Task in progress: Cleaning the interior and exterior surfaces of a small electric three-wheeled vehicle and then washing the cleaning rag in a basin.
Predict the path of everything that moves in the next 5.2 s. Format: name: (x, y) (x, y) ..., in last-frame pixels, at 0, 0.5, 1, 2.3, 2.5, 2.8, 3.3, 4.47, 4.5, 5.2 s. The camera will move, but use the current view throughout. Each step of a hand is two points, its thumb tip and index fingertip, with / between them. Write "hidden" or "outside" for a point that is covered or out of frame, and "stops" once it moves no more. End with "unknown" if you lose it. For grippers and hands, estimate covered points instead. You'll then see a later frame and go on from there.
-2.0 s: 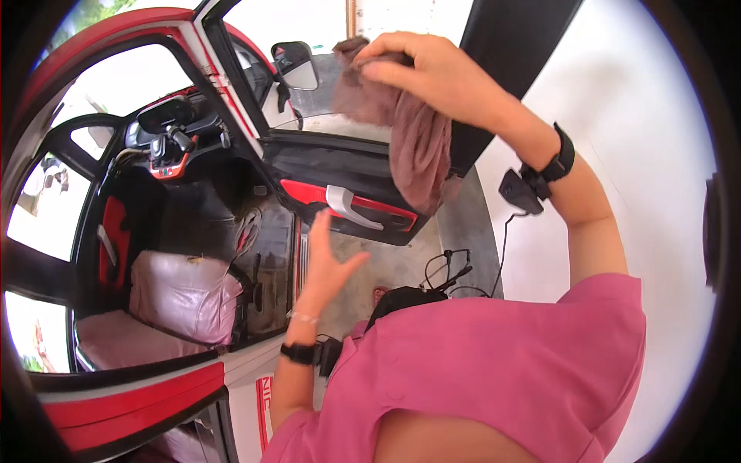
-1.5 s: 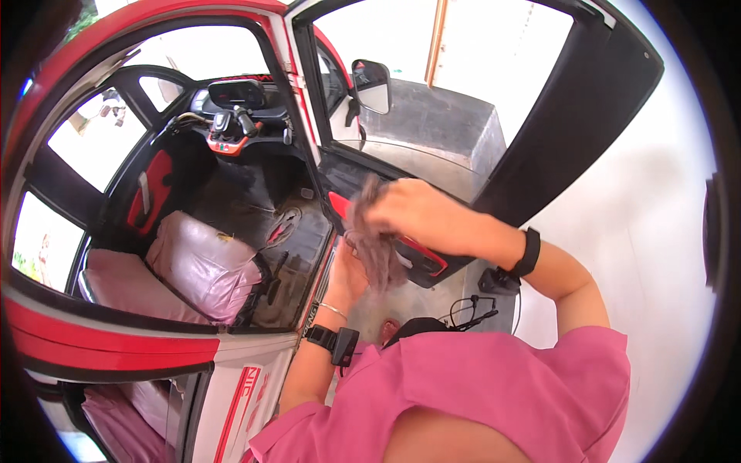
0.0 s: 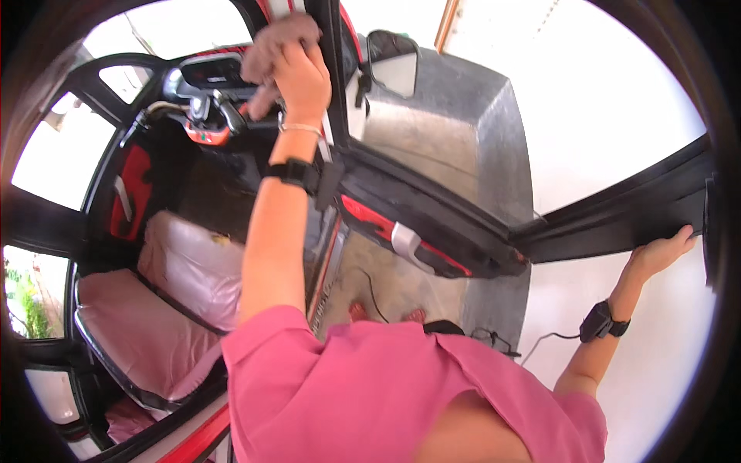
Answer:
brownish-mauve cleaning rag: (269, 56) outside (273, 56) (249, 27) (271, 59) (263, 23) (278, 19) (256, 21) (255, 22) outside
vehicle door with black and red inner panel: (428, 208) (434, 206) (445, 213) (442, 206) (445, 209) (440, 208) (437, 210) (451, 219) (452, 221) (483, 257)
left hand: (319, 39)/(296, 31) outside (299, 54)/(294, 48) (287, 24)/(284, 18) (299, 57)/(298, 52) (301, 27)/(299, 18) (316, 37)/(312, 28) (310, 3)/outside (308, 3)/outside outside
right hand: (691, 231)/(692, 222) (687, 231)/(690, 226) (679, 222)/(682, 217) (682, 227)/(684, 219) (681, 223)/(686, 216) (680, 224)/(687, 218) (681, 224)/(686, 215) (683, 223)/(687, 212) (682, 222)/(687, 211) (680, 217)/(686, 203)

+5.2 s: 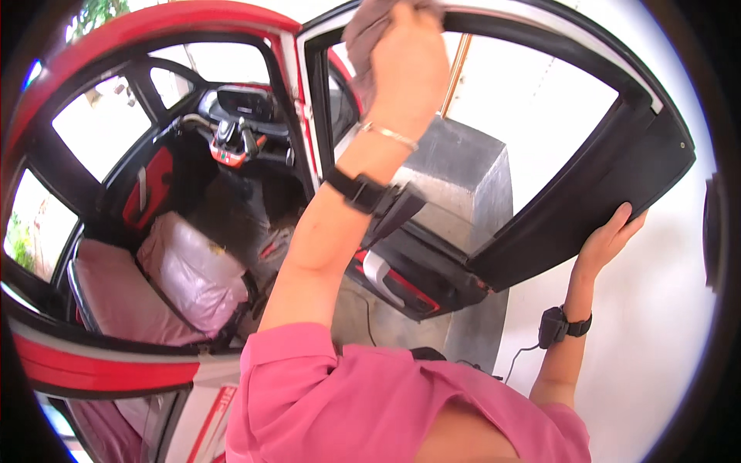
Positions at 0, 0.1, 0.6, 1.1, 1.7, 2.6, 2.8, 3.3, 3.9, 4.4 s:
brownish-mauve cleaning rag: (370, 35) (395, 53) (300, 76) (292, 135) (318, 197) (459, 373) (411, 399) outside outside outside
vehicle door with black and red inner panel: (419, 252) (421, 258) (392, 237) (382, 222) (394, 239) (403, 243) stops
left hand: (424, 39)/(425, 27) (457, 28)/(465, 16) (342, 69)/(340, 59) (309, 129)/(299, 128) (341, 192)/(333, 189) (471, 353)/(475, 347) (414, 411)/(426, 394) outside outside unknown
right hand: (629, 205)/(641, 197) (631, 205)/(643, 196) (634, 209)/(647, 199) (640, 212)/(649, 210) (634, 210)/(641, 201) (510, 290)/(519, 271) (422, 372)/(396, 373) outside outside outside

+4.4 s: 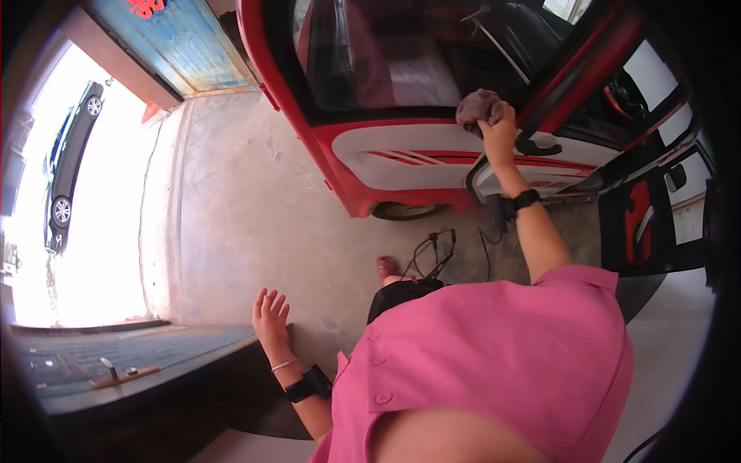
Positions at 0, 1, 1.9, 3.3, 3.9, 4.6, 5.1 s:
brownish-mauve cleaning rag: (478, 111) (347, 124) (368, 93) (273, 12) outside outside outside
left hand: (264, 294)/(263, 287) (266, 52)/(262, 15) (280, 73)/(284, 33) (213, 55)/(216, 55) (279, 1)/outside outside outside
right hand: (480, 118)/(492, 106) (343, 140)/(359, 121) (370, 108)/(382, 85) (273, 14)/(281, 10) outside outside outside

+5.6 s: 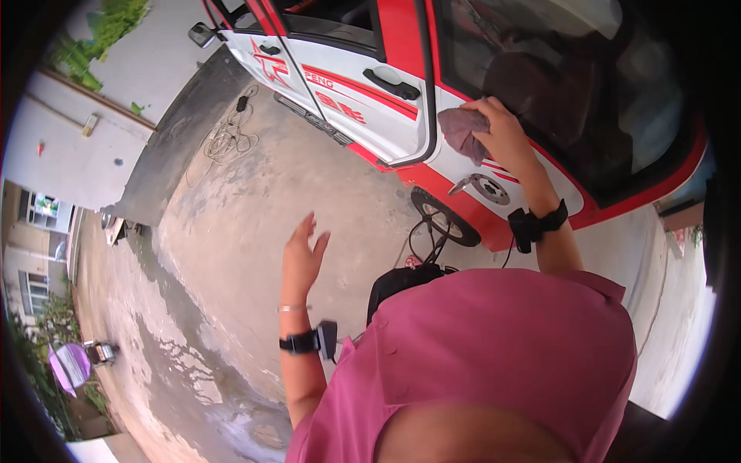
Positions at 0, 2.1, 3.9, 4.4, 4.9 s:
brownish-mauve cleaning rag: (464, 132) (167, 230) (119, 223) (129, 234) (132, 248)
left hand: (327, 233)/(312, 214) (65, 352)/(50, 340) (56, 295)/(49, 291) (52, 307)/(46, 301) (92, 277)/(96, 279)
right hand: (482, 131)/(467, 111) (169, 220)/(159, 221) (117, 221)/(116, 217) (127, 232)/(129, 228) (131, 243)/(133, 242)

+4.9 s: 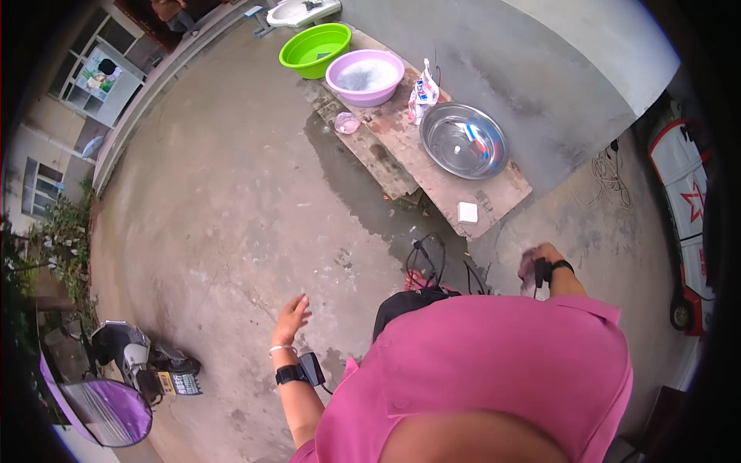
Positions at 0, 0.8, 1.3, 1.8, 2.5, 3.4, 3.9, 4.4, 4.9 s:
brownish-mauve cleaning rag: (529, 269) (358, 90) (365, 89) (366, 93) (355, 86) (359, 82) (374, 83) (370, 68) (365, 79)
left hand: (305, 299)/(303, 298) (290, 104)/(298, 111) (338, 78)/(340, 89) (358, 86)/(357, 100) (362, 78)/(366, 87) (360, 79)/(367, 90) (358, 82)/(362, 83) (363, 65)/(365, 73) (368, 80)/(370, 88)
right hand: (531, 258)/(534, 257) (362, 81)/(367, 78) (373, 88)/(387, 91) (361, 96)/(380, 94) (359, 77)/(363, 82) (347, 73)/(351, 80) (395, 80)/(393, 84) (381, 53)/(378, 56) (366, 71)/(362, 75)

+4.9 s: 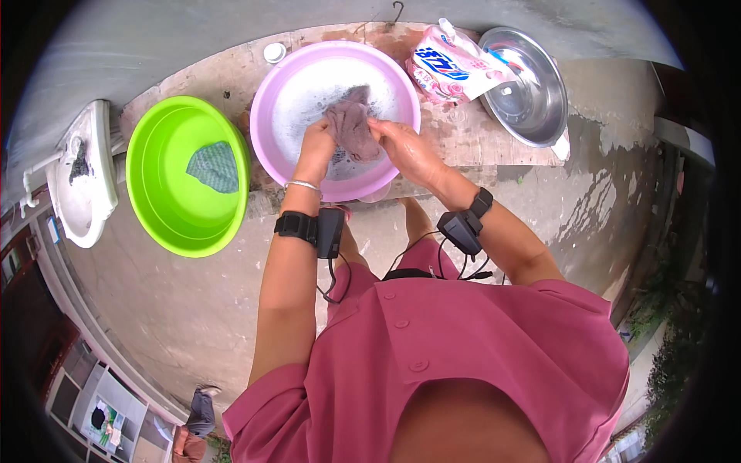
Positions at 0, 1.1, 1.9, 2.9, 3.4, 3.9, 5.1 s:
brownish-mauve cleaning rag: (352, 127) (345, 134) (355, 128) (327, 134) (342, 133) (310, 131) (323, 144)
left hand: (343, 120)/(345, 120) (301, 146)/(308, 126) (322, 170)/(326, 154) (315, 125)/(333, 126) (318, 131)/(322, 136) (290, 121)/(318, 121) (311, 133)/(305, 140)
right hand: (370, 126)/(356, 132) (390, 113)/(369, 102) (401, 132)/(378, 113) (309, 146)/(327, 130) (355, 116)/(363, 101) (306, 150)/(309, 141) (338, 132)/(346, 118)

